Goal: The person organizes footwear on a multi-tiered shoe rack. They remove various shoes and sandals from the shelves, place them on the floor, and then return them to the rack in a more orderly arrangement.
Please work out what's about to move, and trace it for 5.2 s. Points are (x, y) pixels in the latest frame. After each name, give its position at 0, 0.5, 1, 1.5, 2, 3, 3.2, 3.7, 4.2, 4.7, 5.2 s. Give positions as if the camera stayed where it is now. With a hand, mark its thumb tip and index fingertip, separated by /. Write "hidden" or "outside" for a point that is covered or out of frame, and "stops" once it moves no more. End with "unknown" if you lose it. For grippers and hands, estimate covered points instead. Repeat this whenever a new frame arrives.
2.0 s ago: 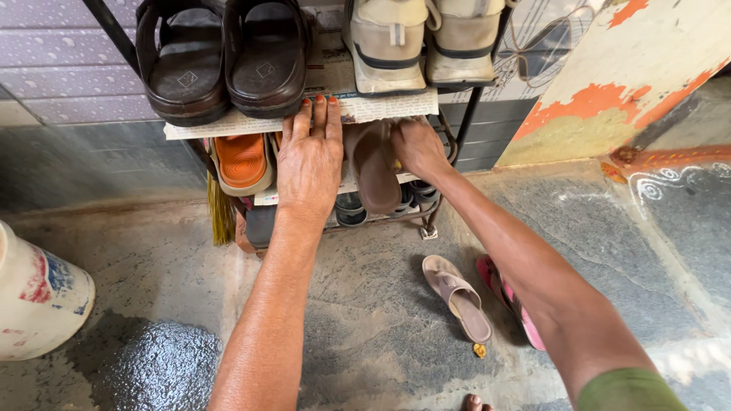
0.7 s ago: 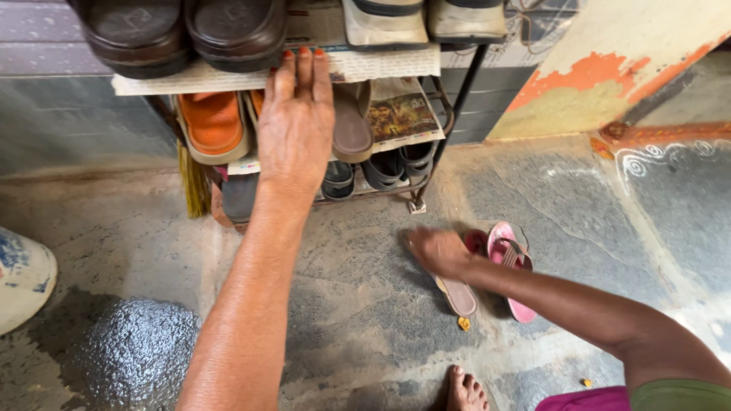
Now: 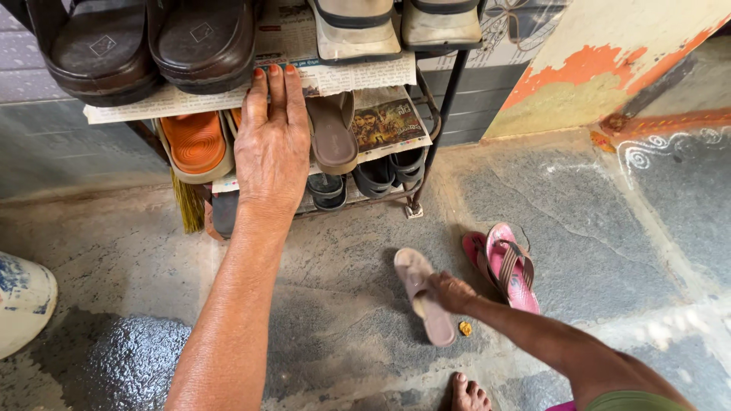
brown thong sandal: (424, 296) (409, 318) (424, 201) (376, 133) (381, 127) stops
left hand: (285, 118)/(283, 69) (285, 115)/(279, 66) (287, 120)/(278, 66) (291, 121)/(281, 68) (290, 122)/(280, 66) (289, 119)/(280, 67) (286, 119)/(281, 69) (283, 118)/(277, 69) (277, 120)/(276, 67) (264, 124)/(268, 82) (263, 113)/(267, 70)
right hand: (438, 295)/(424, 284) (429, 302)/(427, 287) (462, 173)/(457, 164) (401, 85)/(406, 89) (409, 83)/(413, 83) (392, 90)/(394, 81) (403, 91)/(403, 83) (394, 85)/(392, 75) (491, 192)/(494, 191) (498, 283)/(524, 249) (490, 306)/(530, 277)

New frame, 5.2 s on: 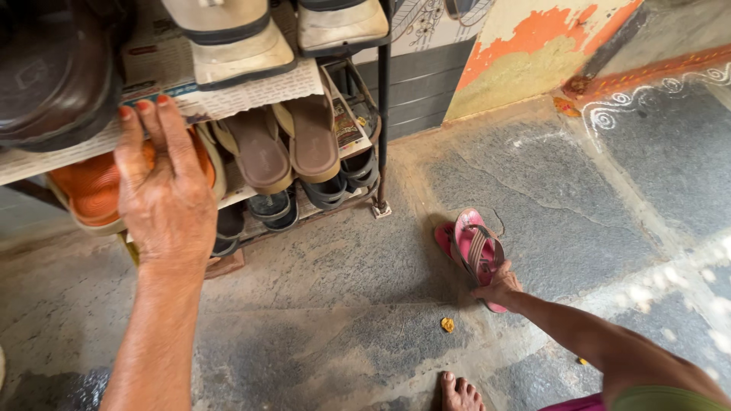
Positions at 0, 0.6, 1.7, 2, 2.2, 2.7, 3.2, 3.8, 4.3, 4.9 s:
pink flip-flop: (481, 258) (392, 209) (352, 118) stops
pink flip-flop: (449, 243) (449, 243) (449, 243) (449, 243) (461, 254) (391, 287) (353, 301) (333, 290) (412, 248) (360, 111)
left hand: (169, 149)/(154, 106) (172, 163)/(146, 105) (181, 158)/(155, 107) (171, 156)/(148, 103) (168, 158)/(149, 105) (176, 158)/(155, 104) (186, 159)/(163, 106) (183, 155)/(151, 100) (192, 165)/(153, 101) (192, 167)/(153, 99)
right hand: (471, 295)/(507, 259) (403, 263)/(424, 214) (378, 110)/(399, 126) (441, 220)/(453, 213) (445, 263)/(453, 254) (376, 294)/(369, 269) (368, 340)/(388, 290) (342, 307)/(352, 277) (474, 303)/(464, 255) (370, 134)/(387, 127)

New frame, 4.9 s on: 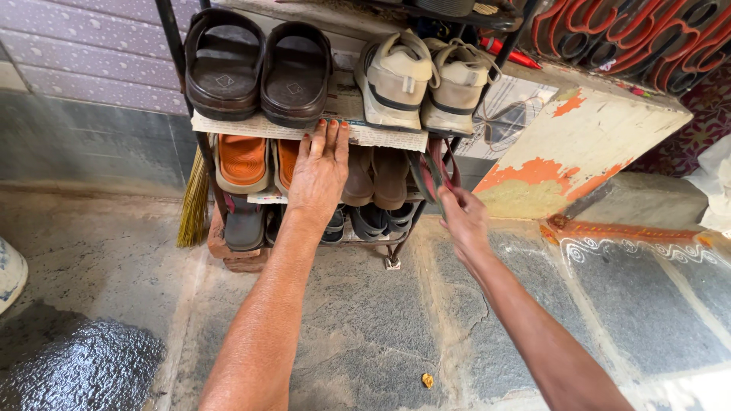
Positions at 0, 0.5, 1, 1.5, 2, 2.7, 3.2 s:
pink flip-flop: (441, 174) (427, 174) (425, 173) (427, 173) (430, 167) (435, 162) (440, 159)
left hand: (331, 167)/(340, 122) (333, 166)/(342, 121) (332, 166)/(341, 122) (333, 167)/(341, 121) (334, 167)/(342, 122) (334, 166)/(344, 126) (319, 159)/(333, 122)
right hand: (443, 189)/(448, 190) (425, 152)/(432, 159) (415, 155)/(428, 160) (420, 157)/(434, 156) (424, 165)/(441, 155) (424, 135)/(446, 99) (391, 94)/(414, 55)

